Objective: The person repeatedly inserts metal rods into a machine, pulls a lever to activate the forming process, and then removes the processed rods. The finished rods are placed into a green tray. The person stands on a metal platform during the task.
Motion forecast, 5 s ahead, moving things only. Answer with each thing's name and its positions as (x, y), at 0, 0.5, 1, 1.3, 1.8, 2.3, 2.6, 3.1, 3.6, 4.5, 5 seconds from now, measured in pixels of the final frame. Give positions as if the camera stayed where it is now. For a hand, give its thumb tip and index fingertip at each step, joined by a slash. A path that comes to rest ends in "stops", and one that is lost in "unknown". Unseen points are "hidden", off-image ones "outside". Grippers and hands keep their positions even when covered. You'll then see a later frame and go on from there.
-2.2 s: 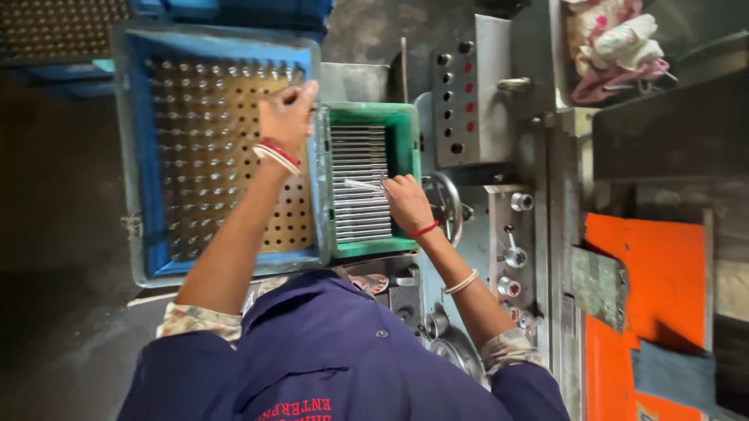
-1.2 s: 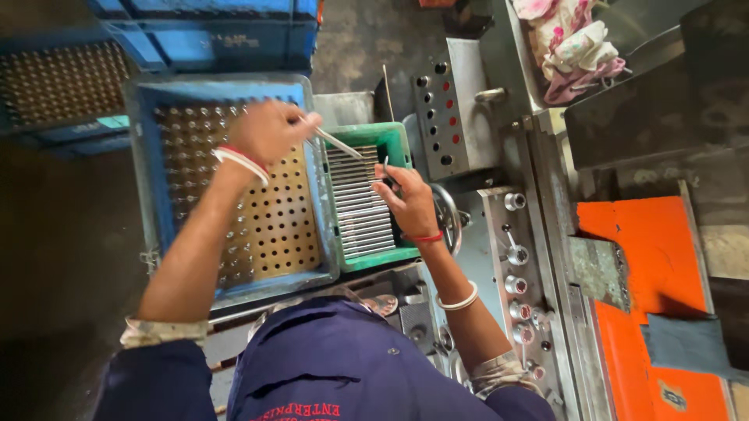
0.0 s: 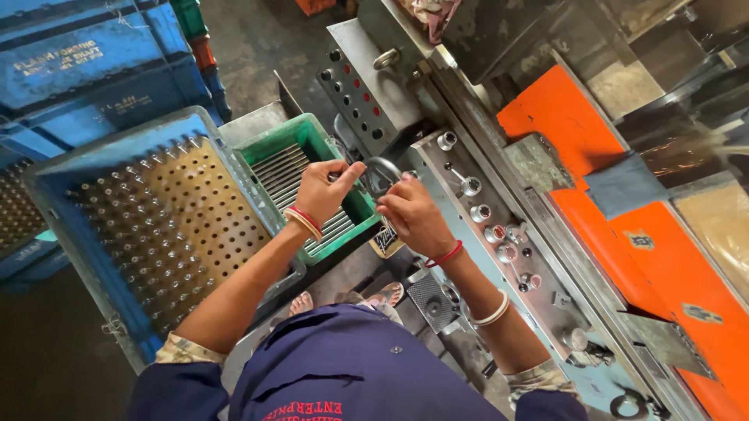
steel rod: (349, 179) (347, 189) (341, 140) (258, 217) (373, 143) (593, 130) (582, 178) (561, 210) (558, 217) (568, 214) (574, 212)
small hex key: (384, 201) (361, 201) (405, 186) hidden hidden hidden hidden hidden hidden hidden hidden
left hand: (362, 167)/(351, 185) (360, 173)/(352, 196) (339, 134)/(341, 138) (239, 179)/(242, 184) (387, 97)/(390, 98) (661, 83)/(652, 88) (642, 146)/(640, 146) (588, 202)/(582, 201) (584, 211)/(580, 210) (588, 215)/(586, 214) (635, 189)/(629, 191)
right hand: (380, 211)/(380, 206) (366, 211)/(372, 214) (408, 197)/(416, 223) (471, 303)/(463, 318) (556, 371)/(556, 371) outside outside outside outside outside outside

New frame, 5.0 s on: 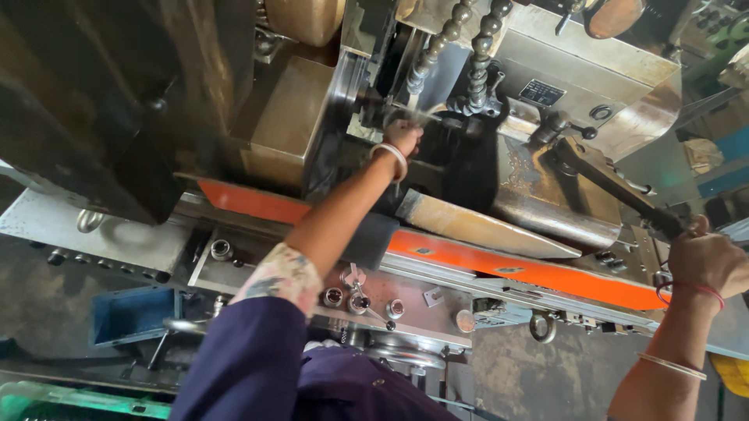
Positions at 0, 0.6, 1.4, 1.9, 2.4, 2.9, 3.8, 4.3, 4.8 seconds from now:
dark metal machine lever: (614, 185) (621, 200) (629, 212) (628, 211) (638, 202) (639, 211) (620, 203) (617, 204) (620, 195)
steel rod: (399, 175) (419, 168) (419, 171) (427, 162) (407, 141) (434, 133) (426, 127) stops
steel rod: (415, 112) (419, 123) (425, 133) (422, 144) (423, 141) (425, 137) (421, 131) (417, 129) (413, 131)
left hand: (424, 127)/(423, 130) (416, 106)/(419, 115) (401, 109)/(418, 123) (405, 107)/(412, 113) (402, 116)/(408, 127) (403, 117)/(403, 113) (395, 110)/(405, 111) (390, 110)/(400, 112) (391, 108)/(397, 107)
right hand: (703, 222)/(705, 254) (710, 246)/(709, 279) (723, 263)/(717, 291) (712, 268)/(709, 294) (733, 245)/(726, 274) (733, 252)/(735, 291) (691, 245)/(693, 278) (687, 247)/(688, 275) (683, 253)/(731, 243)

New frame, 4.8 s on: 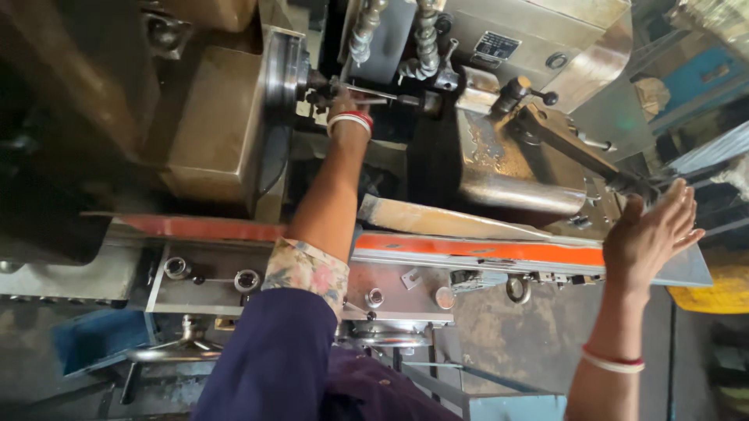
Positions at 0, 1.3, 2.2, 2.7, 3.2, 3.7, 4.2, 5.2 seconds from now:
steel rod: (366, 102) (80, 353) outside outside (159, 403) hidden hidden hidden
steel rod: hidden hidden hidden hidden hidden hidden outside (85, 388)
small hex key: hidden (95, 350) (53, 402) (114, 395) (156, 389) (172, 377) (62, 407) (103, 401)
left hand: (339, 78)/(346, 76) (67, 340)/(90, 351) (10, 403)/(46, 407) outside outside outside outside (90, 367)/(87, 367)
right hand: (641, 201)/(684, 187) (104, 334)/(127, 350) (61, 384)/(87, 397) outside (167, 380)/(156, 389) (185, 373)/(177, 374) (91, 416)/(65, 407) (161, 396)/(178, 384)

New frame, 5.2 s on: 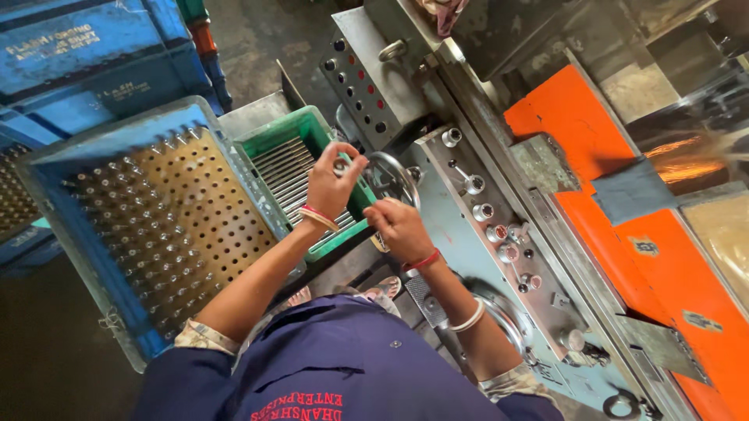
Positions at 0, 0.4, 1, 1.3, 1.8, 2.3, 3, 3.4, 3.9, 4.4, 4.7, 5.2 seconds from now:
steel rod: hidden hidden hidden hidden hidden hidden hidden hidden hidden (655, 169) (651, 182) (644, 181)
steel rod: (345, 167) (344, 179) (352, 188) (357, 170) (285, 205) (469, 110) (593, 200) (574, 217) (590, 217) (607, 218) (617, 218) (606, 213)
small hex key: (354, 182) (372, 190) (365, 195) hidden hidden hidden hidden hidden hidden hidden hidden hidden
left hand: (361, 160)/(355, 159) (360, 163)/(357, 183) (365, 174)/(358, 194) (380, 157)/(368, 181) (279, 173)/(281, 174) (511, 55)/(508, 62) (653, 166)/(650, 167) (617, 201)/(609, 204) (617, 208)/(611, 210) (664, 184)/(655, 188) (667, 167)/(659, 178) (659, 155)/(648, 168)
right hand: (367, 212)/(373, 217) (378, 204)/(378, 195) (373, 196)/(378, 216) (383, 203)/(392, 233) (467, 303)/(467, 323) (643, 395)/(658, 399) outside outside outside outside outside outside

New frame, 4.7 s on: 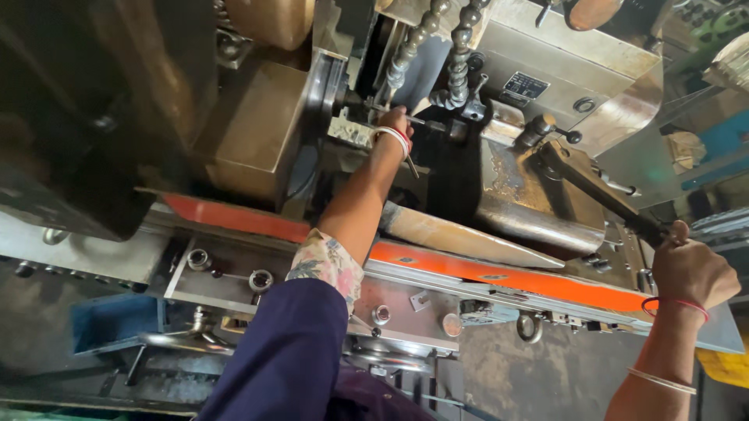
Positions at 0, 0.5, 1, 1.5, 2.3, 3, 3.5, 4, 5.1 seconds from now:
dark metal machine lever: (599, 193) (602, 199) (609, 200) (614, 205) (617, 200) (627, 202) (632, 208) (618, 202) hidden
steel rod: (406, 117) (402, 119) (408, 123) (410, 127) (403, 146) (403, 154) (408, 136) (411, 131) (92, 319)
steel rod: (410, 161) (401, 162) (403, 165) (408, 162) (415, 159) (412, 164) (414, 130) (415, 123) hidden
left hand: (406, 98)/(409, 109) (394, 92)/(396, 108) (396, 102)/(406, 110) (386, 100)/(406, 115) (386, 125)/(388, 123) (396, 130)/(399, 137) (385, 112)/(388, 111) (381, 107)/(383, 106) (92, 302)/(110, 321)
right hand: (681, 227)/(684, 264) (684, 234)/(685, 269) (690, 237)/(691, 273) (702, 254)/(697, 280) (707, 241)/(700, 262) (717, 235)/(703, 254) (721, 242)/(703, 263) (693, 247)/(717, 255) (186, 296)/(198, 301)

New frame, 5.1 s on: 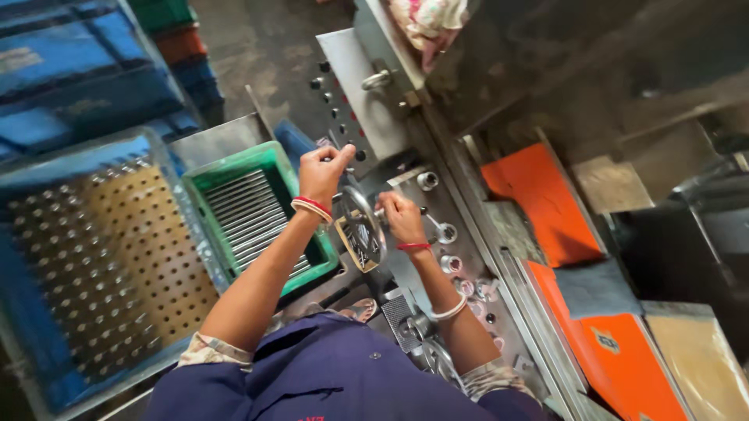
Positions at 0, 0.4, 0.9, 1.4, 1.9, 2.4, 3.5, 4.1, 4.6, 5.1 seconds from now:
steel rod: (337, 156) (313, 155) (287, 191) (288, 229) hidden hidden hidden hidden hidden hidden
steel rod: hidden hidden hidden hidden hidden (248, 207) (295, 219) (289, 217) (231, 224) (340, 167)
small hex key: hidden (340, 171) (313, 202) (291, 226) (322, 230) hidden (306, 236) hidden hidden hidden
left hand: (350, 146)/(343, 166) (331, 148)/(325, 164) (285, 160)/(288, 182) (169, 203)/(164, 208) (139, 156)/(135, 161) (227, 185)/(235, 206) (304, 201)/(304, 217) (312, 201)/(304, 225) (209, 174)/(213, 180) (355, 116)/(358, 124)
right hand: (381, 194)/(379, 203) (349, 172)/(342, 192) (294, 210)/(291, 209) (301, 228)/(289, 225) (323, 236)/(323, 230) (270, 219)/(278, 220) (315, 245)/(314, 237) (311, 256)/(328, 282) (435, 307)/(431, 319) outside

